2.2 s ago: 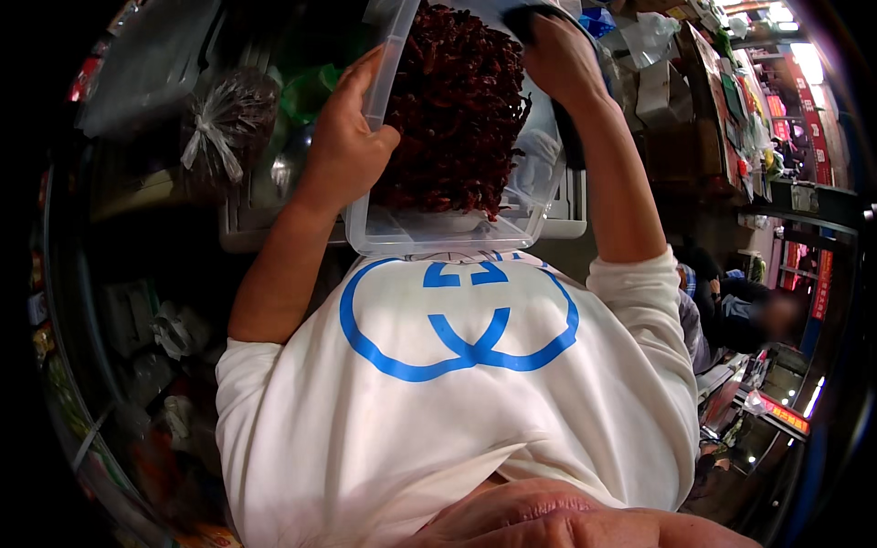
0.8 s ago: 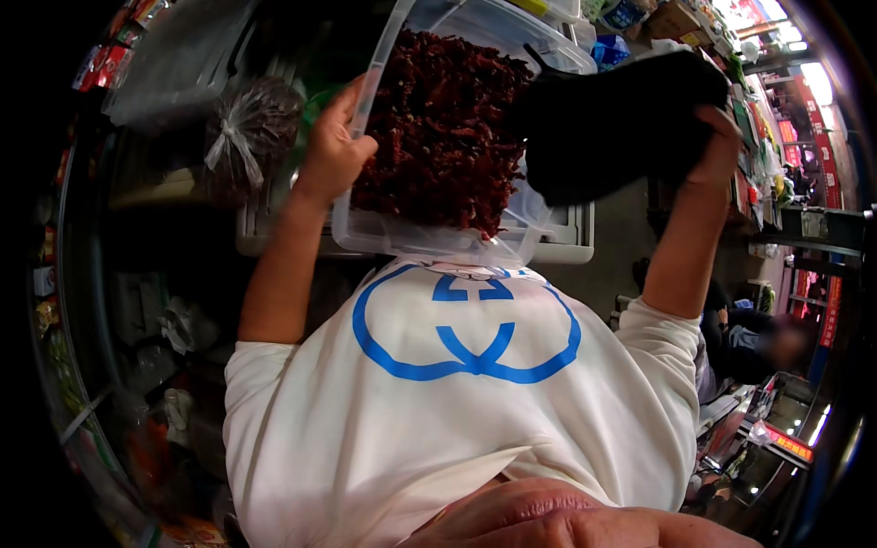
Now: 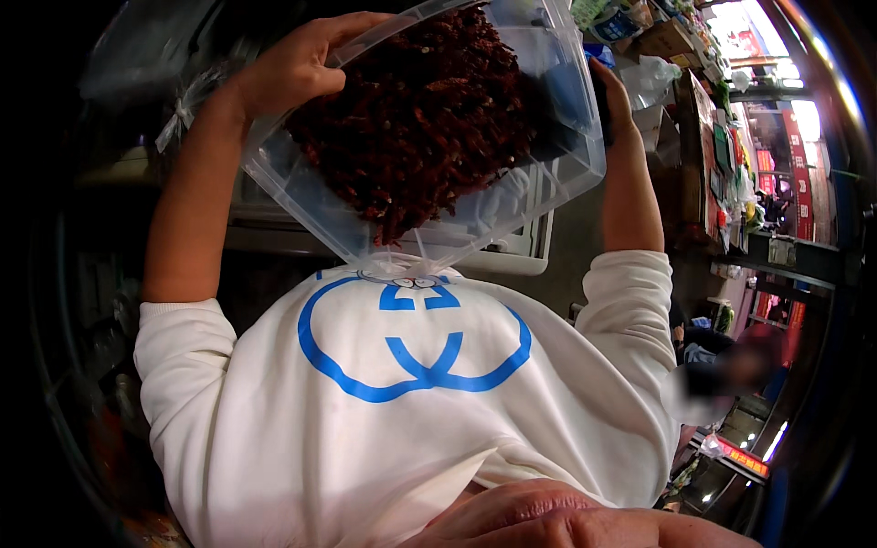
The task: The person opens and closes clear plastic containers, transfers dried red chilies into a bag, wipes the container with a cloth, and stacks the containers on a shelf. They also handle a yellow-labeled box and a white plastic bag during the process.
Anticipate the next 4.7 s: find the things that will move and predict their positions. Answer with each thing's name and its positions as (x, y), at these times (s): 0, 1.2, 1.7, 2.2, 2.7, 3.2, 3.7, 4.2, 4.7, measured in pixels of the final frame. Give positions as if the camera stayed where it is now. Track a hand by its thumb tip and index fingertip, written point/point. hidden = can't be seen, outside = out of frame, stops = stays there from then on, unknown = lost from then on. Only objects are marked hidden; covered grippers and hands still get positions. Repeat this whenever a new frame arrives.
clear plastic container of dried red chilies: (432, 130) (439, 137) (438, 133) (429, 128) (433, 126) (398, 115) (360, 121) (372, 143) (382, 150)
black cloth: (569, 112) (567, 80) (564, 94) (560, 74) (547, 107) (547, 156) (537, 128) (497, 65) (468, 193)
left hand: (335, 81)/(404, 23) (365, 77)/(436, 32) (368, 72)/(437, 28) (355, 74)/(415, 28) (364, 71)/(430, 25) (328, 79)/(377, 10) (271, 102)/(281, 42) (281, 127)/(297, 63) (282, 132)/(291, 69)
right hand: (597, 62)/(568, 66) (589, 40)/(558, 40) (575, 71)/(551, 71) (585, 60)/(560, 54) (560, 75)/(541, 73) (572, 135)/(555, 130) (547, 79)/(549, 70) (483, 96)/(484, 93) (469, 223)/(466, 223)

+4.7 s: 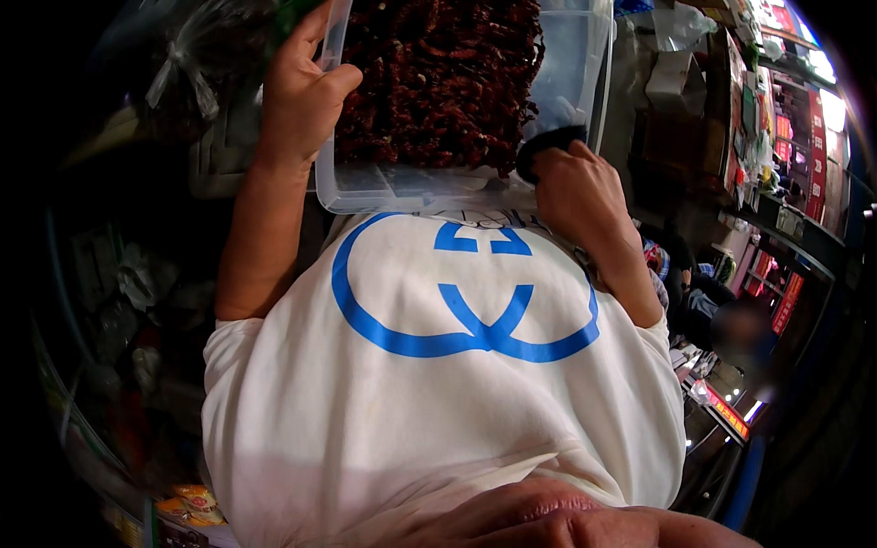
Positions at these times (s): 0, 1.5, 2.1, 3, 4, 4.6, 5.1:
clear plastic container of dried red chilies: (462, 93) (479, 58) stops
black cloth: (551, 148) (550, 180) (536, 189) (532, 181) (519, 180) (517, 181) (525, 178)
knotted plastic bag of dried chilies: (206, 71) (206, 71) (212, 53) (173, 86) (154, 85) (199, 29) (181, 65)
left hand: (353, 73)/outside (411, 26)/outside (216, 97)/(152, 93) (95, 174)/(95, 152) (92, 198)/(91, 173) (105, 147)/(113, 115) (102, 161)/(102, 143)
right hand: (553, 180)/(546, 177) (573, 136)/(554, 131) (556, 151)/(540, 145) (550, 143)/(537, 137) (539, 148)/(524, 138) stops

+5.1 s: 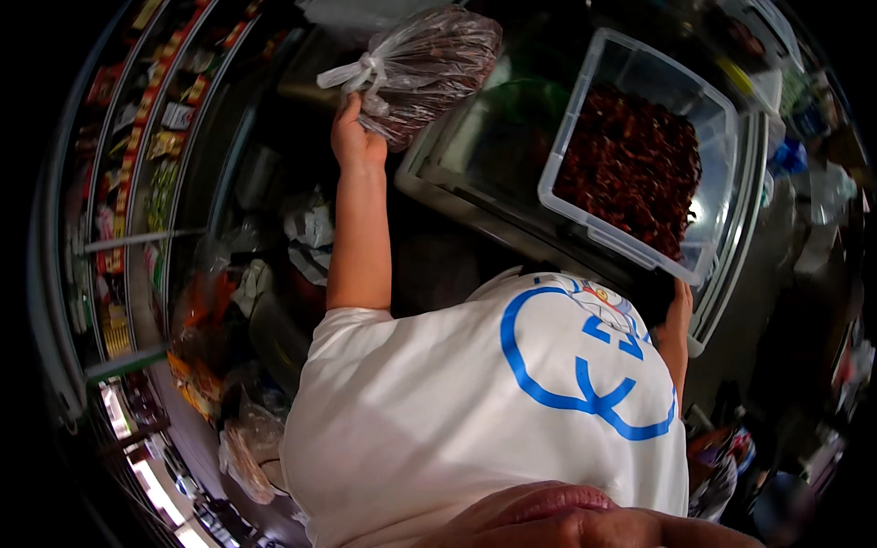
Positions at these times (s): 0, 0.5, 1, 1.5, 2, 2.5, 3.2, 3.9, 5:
clear plastic container of dried red chilies: (637, 159) (637, 159) (637, 159) (649, 174) (700, 180) (690, 181) (675, 179) (658, 153) (606, 137)
black cloth: (655, 299) (650, 299) (651, 298) (677, 286) (721, 244) (736, 262) (675, 261) (729, 304) (700, 259)
knotted plastic bag of dried chilies: (428, 75) (409, 93) (446, 89) stops
left hand: (347, 94)/(351, 84) (351, 96)/(351, 93) (561, 200)/(580, 157) (617, 226)/(616, 211) (694, 211)/(688, 199) (691, 211)/(683, 199) (665, 219)/(662, 206) (556, 191)/(561, 181) (499, 135)/(494, 120)
right hand: (677, 273)/(669, 263) (680, 276)/(670, 268) (687, 284)/(675, 272) (712, 287)/(701, 273) (712, 248)/(726, 241) (756, 268)/(762, 260) (656, 265)/(665, 250) (763, 298)/(766, 290) (713, 239)/(714, 235)

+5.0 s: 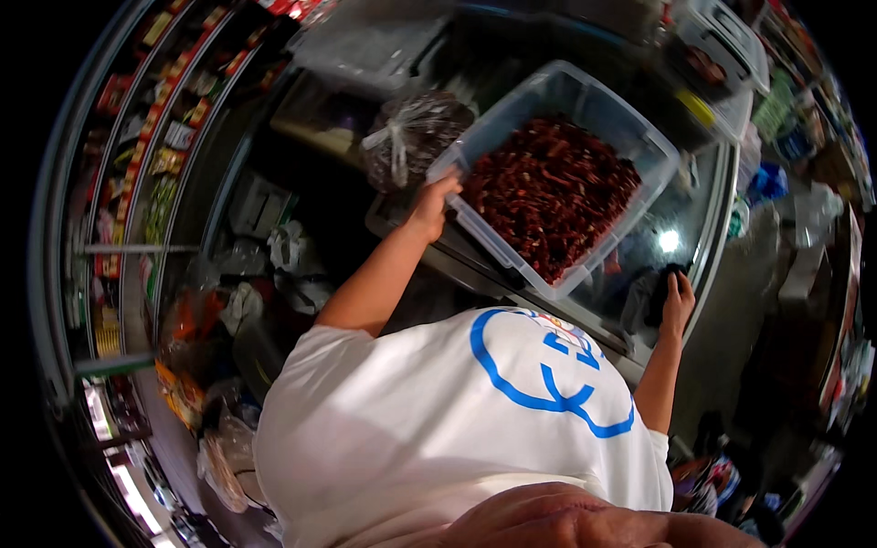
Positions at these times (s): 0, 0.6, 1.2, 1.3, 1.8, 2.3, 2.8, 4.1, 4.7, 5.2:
black cloth: (662, 295) (668, 293) (703, 257) (703, 228) (678, 225) stops
clear plastic lid: (370, 38) (370, 38) (365, 37) (364, 34) (316, 6) (717, 186) (774, 355) (835, 346) (580, 185) (556, 161)
grey cloth: (637, 301) (637, 301) (637, 301) (637, 301) (639, 298) (675, 331) (768, 362) (773, 408) (725, 175) (712, 130)
left hand: (454, 185)/(454, 169) (388, 82)/(399, 99) (334, 74)/(345, 85) (316, 74)/(331, 81) (309, 95)/(322, 61) (658, 159)/(701, 131) (694, 304)/(734, 286) (698, 277)/(753, 266) (522, 281)/(543, 256) (586, 255)/(588, 213)
right hand: (673, 274)/(675, 270) (672, 278)/(679, 275) (740, 229)/(741, 224) (741, 212)/(747, 210) (636, 303)/(645, 293) (688, 337)/(690, 326) (739, 327)/(781, 319) (803, 419)/(812, 388) (699, 146)/(684, 141) (701, 105)/(711, 99)

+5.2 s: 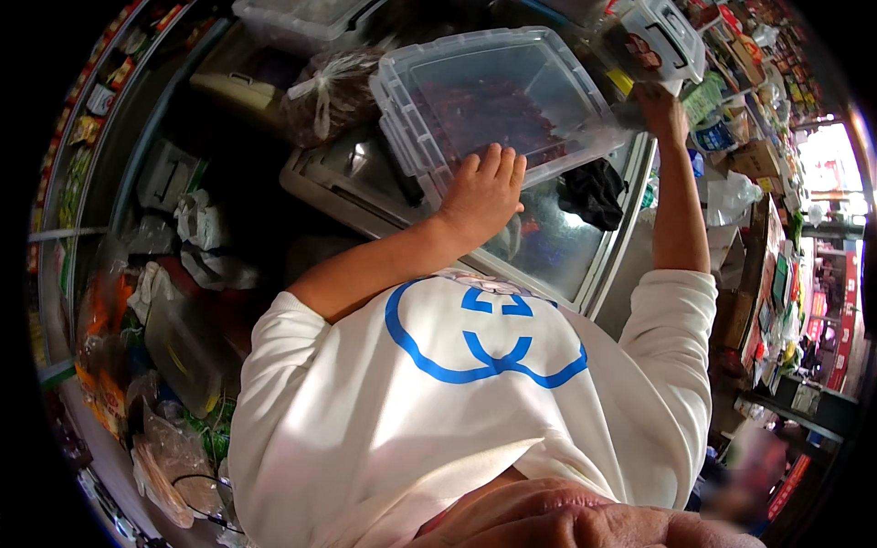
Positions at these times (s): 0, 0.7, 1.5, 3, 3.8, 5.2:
clear plastic container of dried red chilies: (493, 123) (503, 140) (542, 177) (528, 167) stops
clear plastic lid: (493, 110) (510, 130) (549, 170) (534, 165) stops
grey cloth: (641, 107) (605, 224) (595, 299) (619, 165) (599, 239) (597, 220)
left hand: (513, 205)/(518, 164) (426, 134)/(422, 116) (485, 144)/(477, 113) (525, 210)/(547, 169) (517, 191)/(539, 159) (503, 156)/(530, 122)
right hand: (634, 84)/(645, 81) (613, 175)/(610, 178) (631, 256)/(636, 247) (588, 173)/(613, 154) (543, 241)/(575, 220) (554, 207)/(589, 181)

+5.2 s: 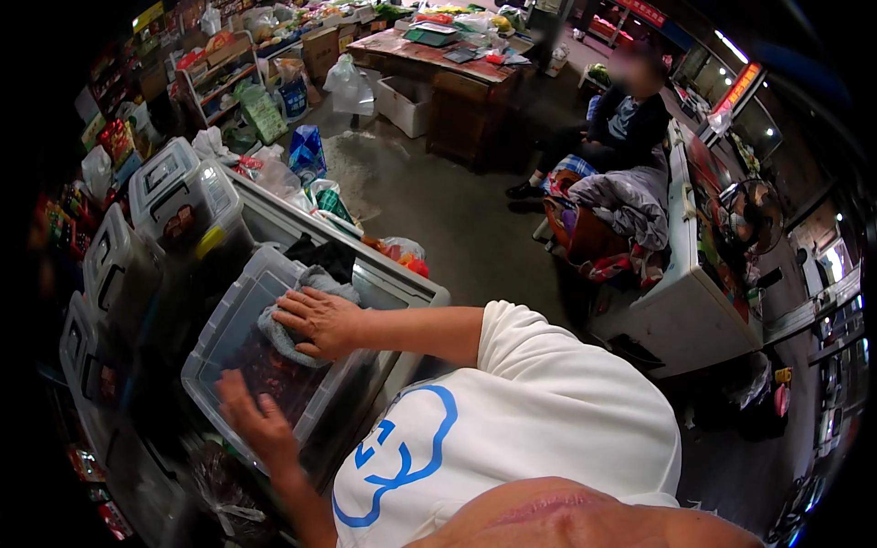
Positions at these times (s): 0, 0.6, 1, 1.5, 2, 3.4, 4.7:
grey cloth: (304, 318) (305, 318) (264, 376) (277, 293) (247, 336) (282, 387) (276, 292)
left hand: (259, 398)/(229, 376) (234, 412)/(216, 409) (227, 414)/(217, 407) (226, 420)/(213, 413) (225, 420)/(215, 413) (216, 416)/(210, 407) (214, 419)/(206, 411)
right hand: (302, 348)/(278, 312) (310, 335)/(283, 305) (265, 403)/(235, 375) (257, 312)/(249, 280) (233, 343)/(217, 319) (298, 407)/(272, 391) (282, 303)/(266, 274)

